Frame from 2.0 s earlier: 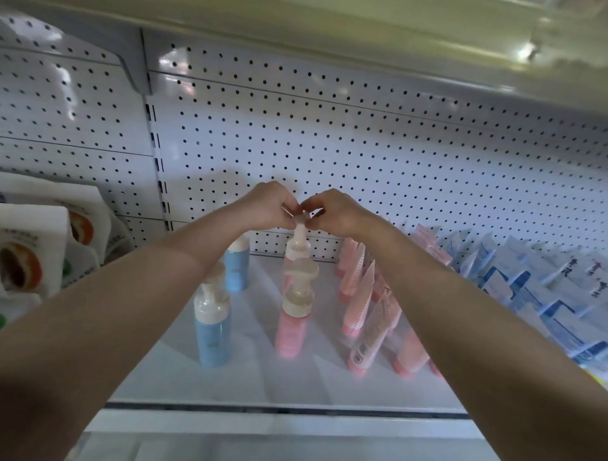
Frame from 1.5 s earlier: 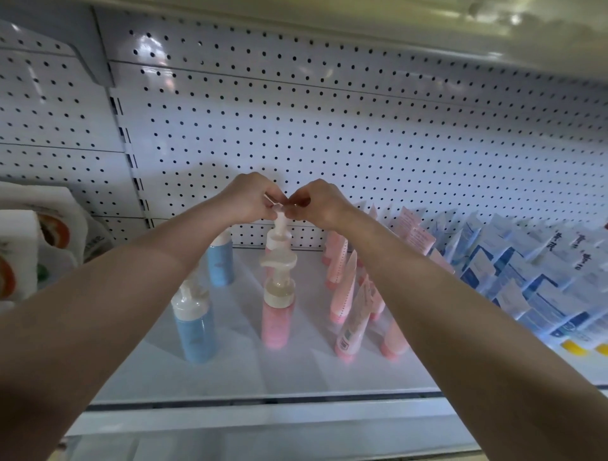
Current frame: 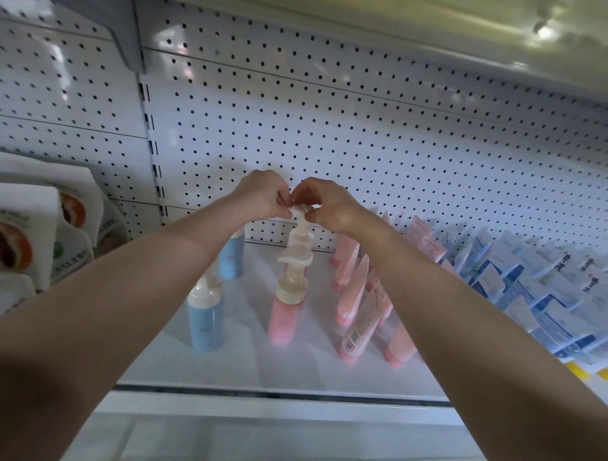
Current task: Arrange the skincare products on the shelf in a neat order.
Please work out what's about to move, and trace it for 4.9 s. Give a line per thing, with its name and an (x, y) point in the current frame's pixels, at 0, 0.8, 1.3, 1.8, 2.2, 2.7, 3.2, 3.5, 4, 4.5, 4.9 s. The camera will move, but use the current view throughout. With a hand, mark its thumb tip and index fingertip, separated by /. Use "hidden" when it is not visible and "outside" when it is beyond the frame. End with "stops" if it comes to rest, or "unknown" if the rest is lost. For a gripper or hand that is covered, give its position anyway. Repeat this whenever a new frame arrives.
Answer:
pink pump bottle: (299, 241) (295, 241) (296, 273) stops
pink tube: (401, 346) (401, 346) (401, 346) (401, 346) (401, 346) (416, 333) (418, 327) (414, 330) stops
pink tube: (352, 293) (352, 293) (352, 293) (352, 293) hidden hidden hidden hidden (378, 286) (384, 280) (379, 271)
pink tube: hidden hidden (388, 286) (388, 286) (388, 286) hidden hidden hidden (410, 282) (420, 279) (404, 274)
left hand: (290, 214)/(290, 204) (293, 215)/(286, 207) (327, 198)/(328, 186) (376, 227)/(388, 214) (389, 277)/(398, 267) (382, 303)/(397, 289) (367, 295)/(387, 283) (365, 296)/(385, 286) (379, 278)/(393, 275) (374, 242)/(390, 241) (359, 248)/(390, 256)
right hand: (313, 219)/(293, 202) (312, 216)/(291, 207) (372, 203)/(349, 189) (418, 233)/(396, 221) (448, 275)/(425, 274) (433, 306)/(424, 302) (443, 304)/(424, 289) (440, 302)/(422, 287) (439, 275)/(430, 270) (443, 250)/(425, 246) (431, 260)/(411, 251)

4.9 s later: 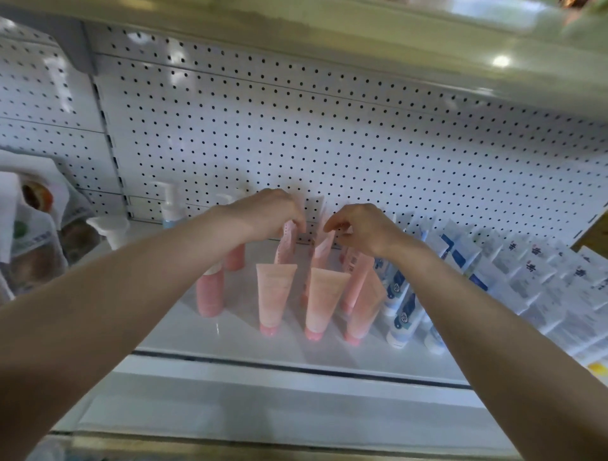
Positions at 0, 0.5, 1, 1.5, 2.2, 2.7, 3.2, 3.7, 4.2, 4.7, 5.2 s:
left hand: (272, 225)/(303, 234) (283, 245)/(296, 246) (281, 240)/(286, 243) (286, 231)/(289, 235) (274, 203)/(297, 211) (280, 217)/(293, 220) (289, 222)/(291, 218) (290, 223)/(289, 220) (291, 191)/(295, 193) (285, 198)/(295, 191) (277, 195)/(291, 197)
right hand: (343, 238)/(327, 230) (326, 245)/(322, 240) (325, 246)/(321, 242) (326, 239)/(324, 241) (347, 219)/(326, 216) (330, 228)/(323, 224) (324, 228)/(319, 225) (323, 227)/(321, 224) (346, 190)/(334, 190) (334, 204)/(326, 202) (325, 207)/(325, 205)

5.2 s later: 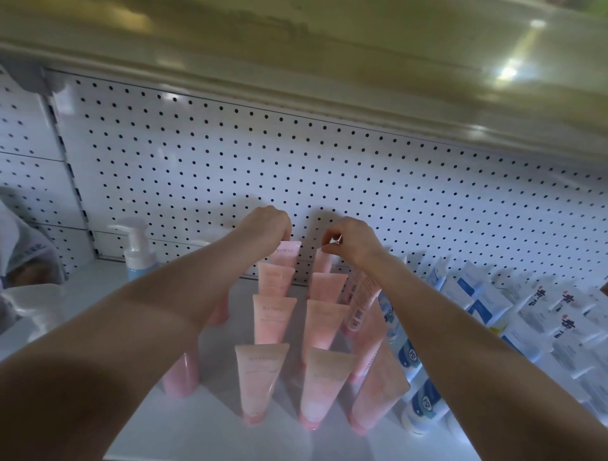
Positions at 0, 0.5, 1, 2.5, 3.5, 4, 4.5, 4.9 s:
pink tube: (369, 340) (369, 340) (369, 340) (369, 340) (371, 329) (375, 325) (377, 329) (380, 330)
left hand: (267, 237)/(284, 238) (263, 238)/(284, 239) (319, 236)/(333, 234) (347, 371)/(356, 346) (326, 305)/(339, 294) (326, 302)/(339, 296) (329, 303)/(339, 298) (323, 279)/(335, 272)
right hand: (324, 249)/(324, 246) (323, 247)/(324, 245) (373, 257)/(365, 252) (402, 369)/(384, 344) (387, 320)/(375, 301) (401, 313)/(376, 298) (397, 314)/(377, 303) (412, 276)/(396, 271)

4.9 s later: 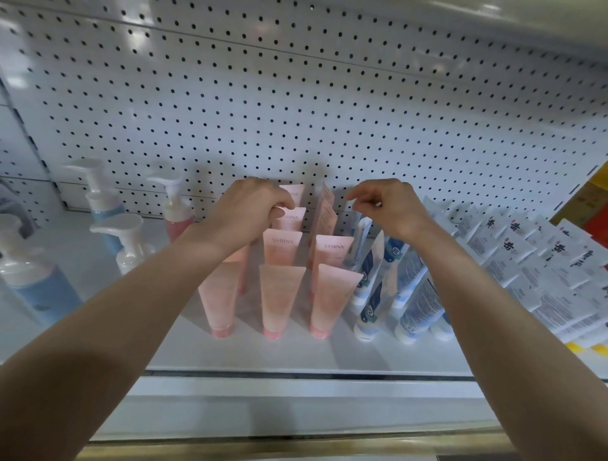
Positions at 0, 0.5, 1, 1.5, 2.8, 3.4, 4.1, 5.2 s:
left hand: (278, 208)/(290, 202) (281, 205)/(294, 200) (271, 202)/(297, 201) (273, 200)/(297, 202) (264, 180)/(286, 179) (267, 181)/(286, 181) (324, 181)/(338, 180) (386, 281)/(409, 274)
right hand: (362, 203)/(348, 200) (352, 208)/(328, 206) (333, 217)/(327, 212) (327, 217)/(325, 213) (328, 200)/(320, 195) (328, 191)/(323, 190) (360, 195)/(351, 191) (455, 287)/(438, 276)

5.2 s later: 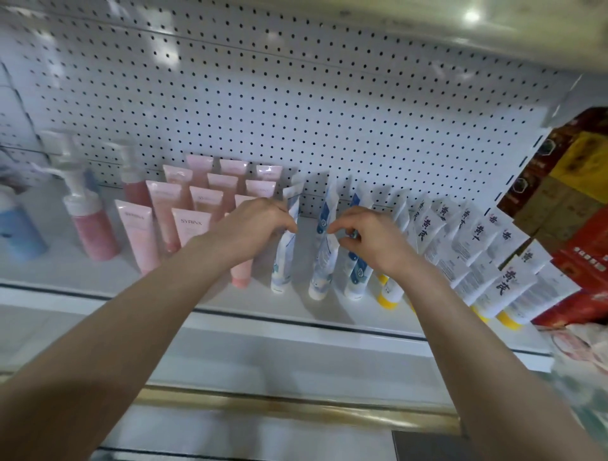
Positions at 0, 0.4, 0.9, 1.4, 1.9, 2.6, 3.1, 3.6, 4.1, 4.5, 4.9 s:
left hand: (274, 228)/(299, 226) (292, 240)/(302, 233) (296, 237)/(301, 230) (275, 195)/(301, 193) (284, 197)/(305, 201) (293, 204)/(301, 207) (300, 201)/(302, 205) (288, 186)/(292, 186) (287, 188)/(287, 188) (298, 190)/(299, 189) (301, 190)/(299, 189)
right hand: (342, 241)/(329, 232) (339, 244)/(336, 241) (335, 243)/(337, 243) (354, 202)/(340, 203) (333, 215)/(327, 209) (331, 215)/(333, 214) (340, 194)/(337, 194) (355, 189)/(334, 188) (337, 197)/(332, 192) (332, 194)/(334, 193) (322, 190)/(335, 196)

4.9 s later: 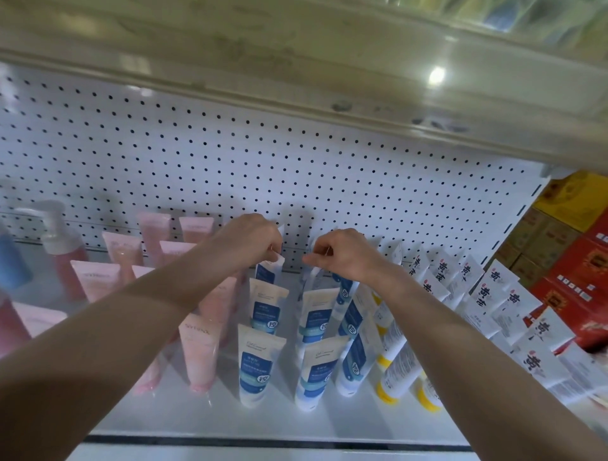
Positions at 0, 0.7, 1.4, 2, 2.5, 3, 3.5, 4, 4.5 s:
left hand: (279, 256)/(277, 255) (280, 252)/(273, 252) (280, 229)/(271, 229) (262, 226)/(278, 225) (267, 225)/(284, 222) (343, 234)/(347, 234) (366, 317)/(363, 302) (327, 353)/(331, 329) (324, 354)/(326, 338)
right hand: (304, 257)/(320, 262) (319, 260)/(301, 241) (330, 238)/(315, 230) (316, 237)/(318, 236) (323, 229)/(324, 226) (368, 245)/(361, 242) (374, 315)/(373, 306) (384, 342)/(372, 318) (387, 344)/(373, 332)

